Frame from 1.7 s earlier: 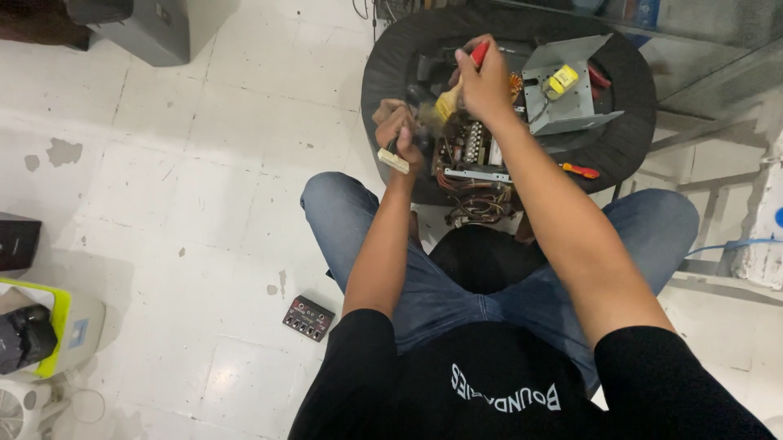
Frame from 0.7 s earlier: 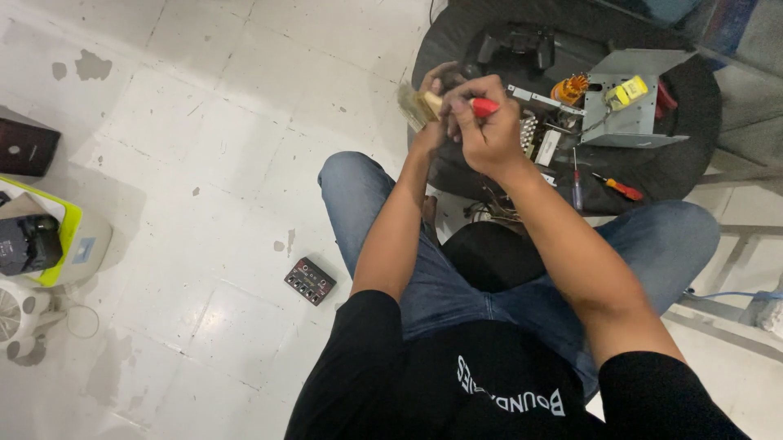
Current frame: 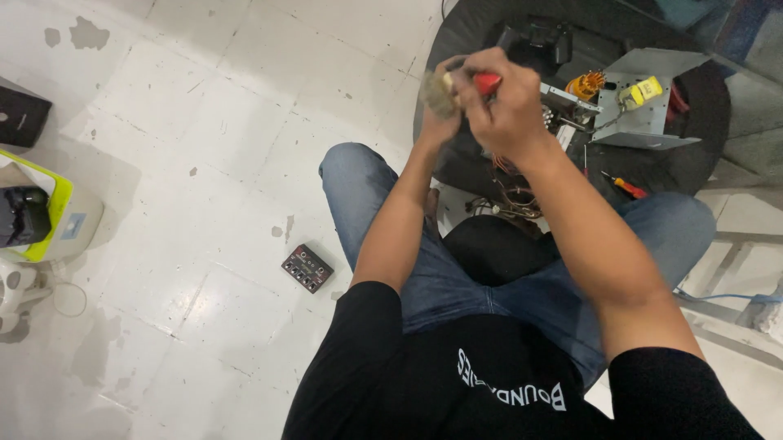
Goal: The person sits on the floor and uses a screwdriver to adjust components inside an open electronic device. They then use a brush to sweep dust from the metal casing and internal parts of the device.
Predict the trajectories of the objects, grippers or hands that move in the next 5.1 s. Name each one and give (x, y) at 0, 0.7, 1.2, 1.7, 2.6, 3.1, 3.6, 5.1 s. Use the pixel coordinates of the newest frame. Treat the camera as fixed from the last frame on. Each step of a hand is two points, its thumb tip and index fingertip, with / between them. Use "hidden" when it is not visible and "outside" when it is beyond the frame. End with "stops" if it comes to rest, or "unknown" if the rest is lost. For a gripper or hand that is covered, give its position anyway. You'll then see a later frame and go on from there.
paintbrush with red-tipped wooden handle: (458, 86) (528, 59) (527, 114) (534, 116) (546, 92) (537, 102) (533, 97) (644, 150)
wire bundle with white connector: hidden (446, 95) (448, 93) (449, 88) (451, 89) (452, 88) (453, 89) (513, 100)
left hand: (465, 86)/(463, 59) (429, 77)/(427, 47) (420, 74)/(430, 50) (430, 68)/(444, 56) (438, 70)/(454, 61) (440, 68)/(447, 59) (448, 69)/(446, 66) (504, 83)/(502, 84)
right hand: (468, 68)/(472, 71) (526, 51)/(527, 59) (532, 91)/(527, 101) (541, 80)/(539, 108) (565, 54)/(556, 75) (547, 55)/(549, 82) (531, 60)/(532, 81) (666, 142)/(654, 145)

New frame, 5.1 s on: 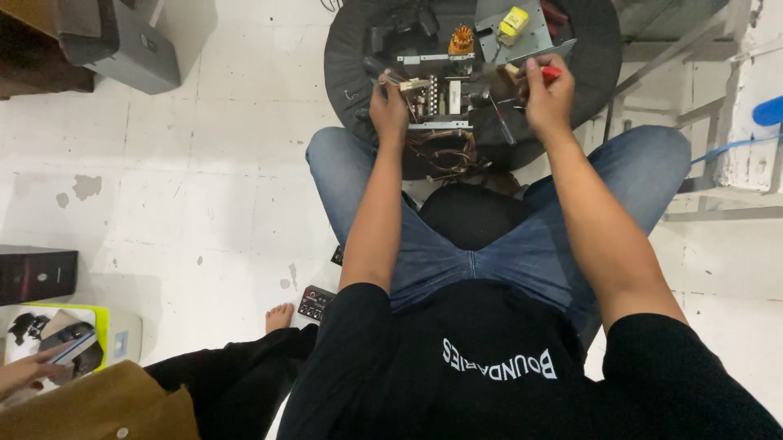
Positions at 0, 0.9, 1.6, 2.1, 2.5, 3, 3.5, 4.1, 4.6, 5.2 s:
paintbrush with red-tipped wooden handle: (524, 75) (490, 94) (493, 91) (530, 84) (454, 123) (465, 116) (506, 101) (579, 62) (548, 79) (548, 79)
wire bundle with white connector: (406, 86) (403, 90) (402, 87) (410, 86) (403, 92) (400, 94) (398, 95) (447, 86) stops
left hand: (387, 76)/(394, 77) (384, 80)/(400, 85) (384, 78)/(393, 75) (395, 80)/(396, 83) (391, 80)/(393, 80) (389, 81)/(392, 81) (386, 83)/(383, 82) (425, 138)/(408, 142) (472, 160)/(449, 145) (413, 129)/(408, 120)
right hand: (536, 59)/(531, 67) (508, 64)/(504, 77) (505, 68)/(506, 85) (555, 53)/(540, 79) (454, 114)/(462, 127) (464, 88)/(480, 113) (510, 72)/(520, 103) (555, 74)/(553, 75) (515, 101)/(517, 91) (520, 100)/(519, 93)

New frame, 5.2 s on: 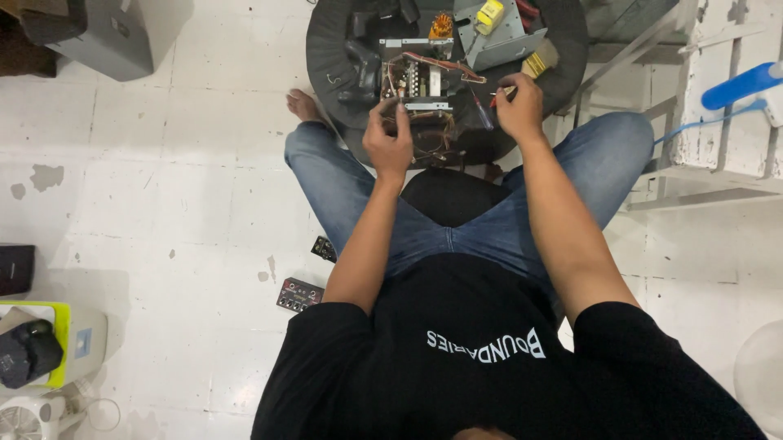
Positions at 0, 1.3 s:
wire bundle with white connector: (443, 64) (334, 39)
left hand: (401, 109)/(396, 100) (336, 63)/(327, 61)
right hand: (501, 88)/(500, 82) (495, 88)/(525, 80)

